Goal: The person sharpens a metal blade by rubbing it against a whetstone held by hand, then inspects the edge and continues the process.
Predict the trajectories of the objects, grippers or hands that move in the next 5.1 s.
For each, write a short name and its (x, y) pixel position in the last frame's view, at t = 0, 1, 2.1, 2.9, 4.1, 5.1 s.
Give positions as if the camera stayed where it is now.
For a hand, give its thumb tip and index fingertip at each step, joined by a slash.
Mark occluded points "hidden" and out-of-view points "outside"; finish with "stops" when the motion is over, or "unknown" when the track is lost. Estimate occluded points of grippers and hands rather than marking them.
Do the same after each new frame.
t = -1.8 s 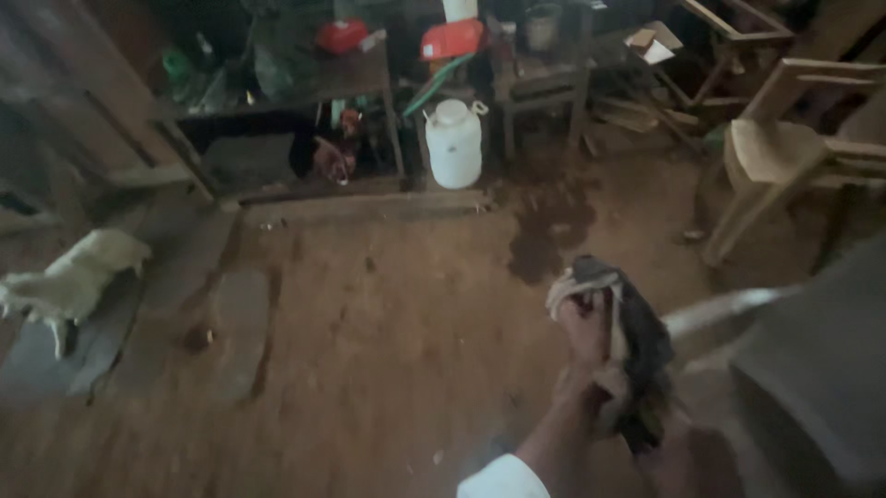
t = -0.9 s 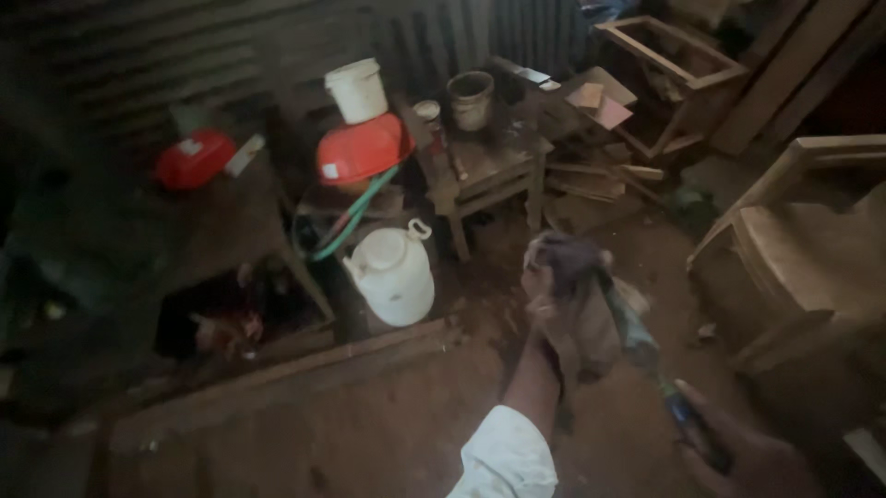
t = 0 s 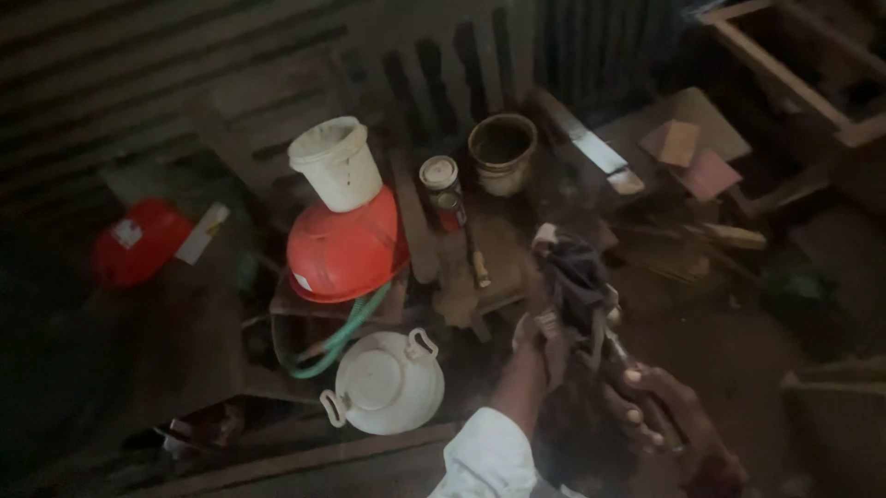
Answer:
dark grey-brown rag: (576, 293) (403, 256) (432, 240) stops
wide chisel with blue-banded handle: (617, 353) (651, 316) (854, 244) hidden (751, 173) (852, 213)
left hand: (561, 282)/(569, 288) (476, 303)/(462, 295) (845, 138)/(857, 137) outside (758, 85)/outside (834, 91)/(767, 56)
right hand: (632, 373)/(629, 399) (658, 364)/(648, 326) (840, 276)/(852, 238) (843, 311)/(841, 287) (739, 269)/(737, 244) (837, 247)/(855, 207)

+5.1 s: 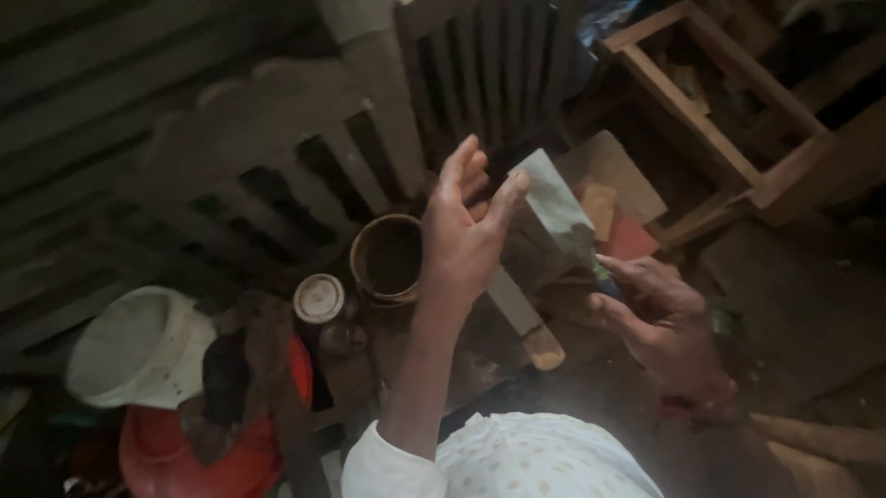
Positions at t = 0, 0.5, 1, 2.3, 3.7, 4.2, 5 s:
wide chisel with blue-banded handle: (597, 266) (602, 271) (641, 288) (781, 386) (830, 426) (819, 426) (814, 409)
left hand: (526, 172)/(473, 132) (535, 171)/(541, 165) (555, 185)/(564, 193) (712, 275)/(699, 288) (765, 294)/(752, 308) (764, 296)/(753, 311) (765, 288)/(763, 293)
right hand: (594, 303)/(598, 259) (600, 310)/(605, 267) (646, 324)/(638, 279) (787, 433)/(781, 387) (834, 470)/(829, 422) (828, 469)/(822, 423) (831, 452)/(813, 406)

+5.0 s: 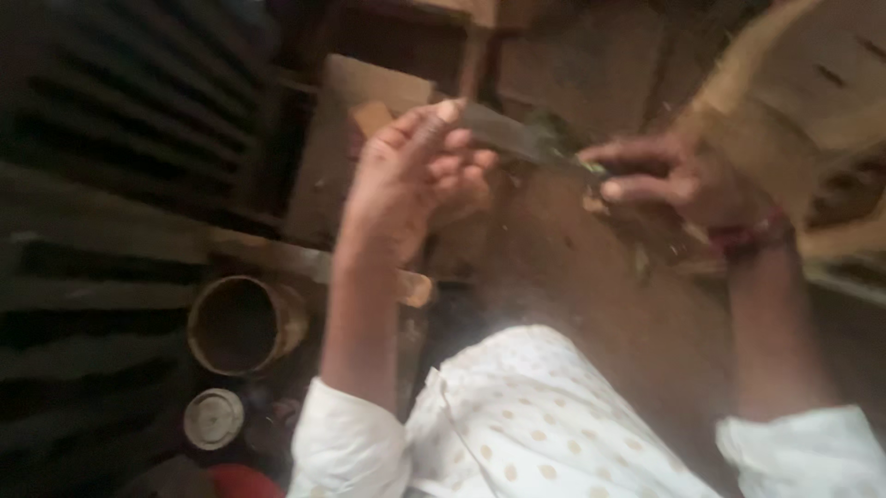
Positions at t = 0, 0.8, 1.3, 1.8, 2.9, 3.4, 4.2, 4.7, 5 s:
wide chisel with blue-banded handle: (584, 167) (549, 189) (514, 193) (507, 188) (492, 158) (463, 143) (414, 123) (373, 95) (373, 110)
left hand: (450, 113)/(462, 115) (441, 105)/(451, 79) (417, 89)/(428, 97) (381, 90)/(398, 88) (383, 94)/(357, 34) (344, 91)/(317, 39) (340, 249)/(282, 251) (375, 272)/(317, 277) (338, 268)/(303, 277)
right hand: (613, 193)/(585, 165) (578, 186)/(531, 191) (547, 196)/(514, 198) (535, 182)/(512, 187) (512, 147)/(478, 159) (486, 138)/(452, 153) (415, 132)/(419, 120) (375, 105)/(382, 95) (383, 120)/(390, 106)

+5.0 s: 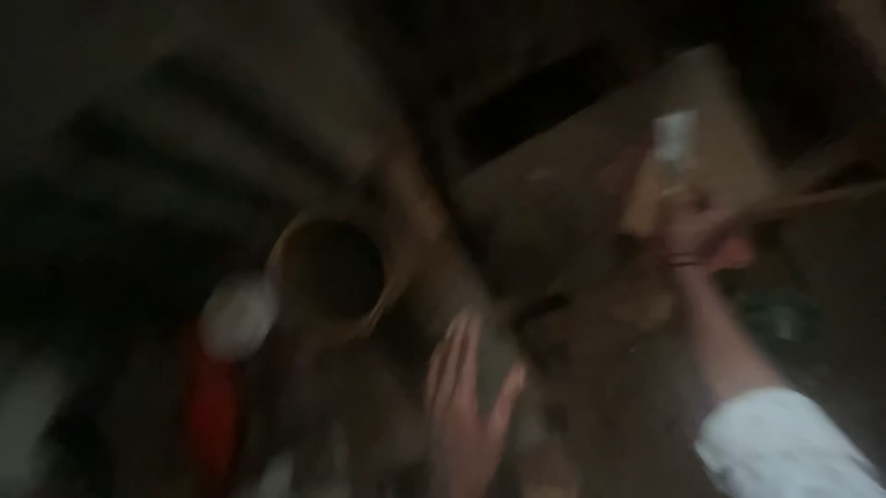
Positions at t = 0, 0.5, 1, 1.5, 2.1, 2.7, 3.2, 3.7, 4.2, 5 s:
wide chisel with blue-banded handle: (678, 187) (664, 202) (646, 221) stops
narrow chisel with wooden handle: hidden (325, 486) outside (604, 429) (590, 413) (584, 466) (565, 488) (575, 475) (587, 466) (587, 461)
grey rectangular whetstone: (505, 384) (505, 384) (505, 384) (505, 384) (505, 384) (497, 374) (495, 358) (474, 366) (487, 387) (490, 391)
left hand: (514, 372)/(468, 330) (376, 428)/(378, 427) (408, 447)/(407, 430) (395, 268)/(391, 272) (456, 324)/(465, 323) (534, 378)/(469, 330) (512, 349)/(472, 321) (503, 373)/(459, 342) (482, 373)/(467, 352) (530, 386)/(457, 364)
right hand: (673, 201)/(695, 195) (489, 403)/(493, 391) (417, 493)/(418, 440) (642, 438)/(644, 429) (600, 434)/(612, 415) (609, 444)/(605, 426) (596, 456)/(607, 409) (605, 451)/(618, 404) (618, 445)/(633, 402) (623, 446)/(636, 402)

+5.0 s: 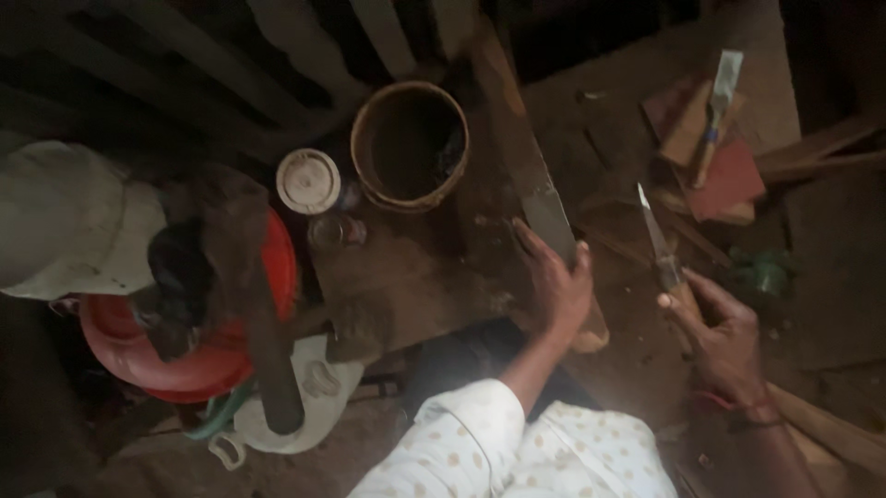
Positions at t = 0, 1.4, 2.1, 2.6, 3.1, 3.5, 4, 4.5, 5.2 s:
narrow chisel with wooden handle: (669, 271) (592, 241) (582, 232) (589, 228) (633, 204) (590, 176) (587, 169) (581, 177) (621, 199)
left hand: (585, 244)/(514, 222) (558, 262)/(551, 214) (558, 263)/(541, 203) (559, 276)/(544, 201) (561, 273)/(536, 207) (566, 280)/(538, 202) (565, 278)/(536, 200) (563, 279)/(537, 202) (551, 256)/(531, 194)
right hand: (663, 301)/(678, 270) (621, 284)/(592, 235) (614, 276)/(576, 220) (617, 265)/(587, 218) (615, 217)/(630, 189) (555, 190)/(583, 168) (551, 188)/(579, 166) (549, 188)/(587, 160) (612, 217)/(618, 189)

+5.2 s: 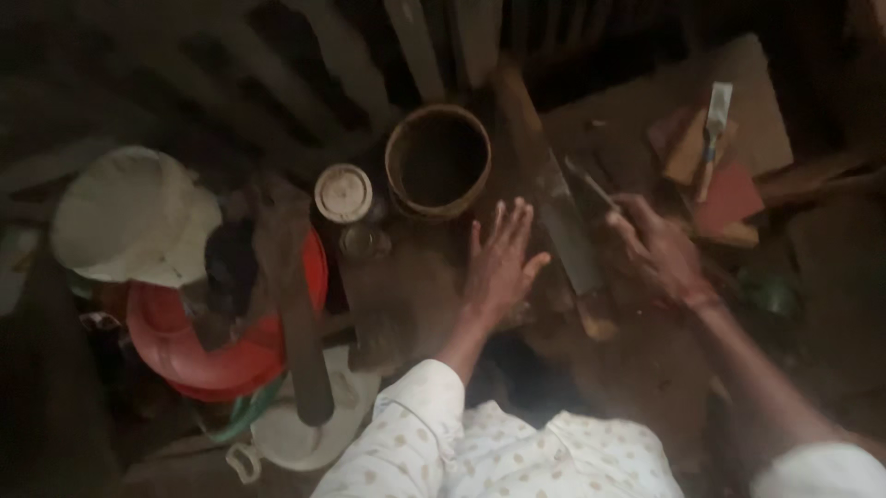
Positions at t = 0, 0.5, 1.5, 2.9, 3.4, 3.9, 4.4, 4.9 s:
narrow chisel with wooden handle: (615, 208) (602, 259) (585, 243) (575, 218) (572, 219) (577, 218) (576, 201) (587, 222)
left hand: (553, 261)/(534, 205) (569, 278)/(564, 232) (564, 267)/(551, 225) (564, 240)/(540, 200) (562, 244)/(541, 203) (567, 240)/(545, 199) (561, 228)/(541, 184) (570, 248)/(553, 206)
right hand: (607, 223)/(612, 200) (625, 291)/(600, 252) (612, 285)/(584, 243) (608, 257)/(576, 219) (606, 259)/(577, 221) (603, 255)/(581, 219) (601, 247)/(580, 207) (603, 258)/(588, 223)

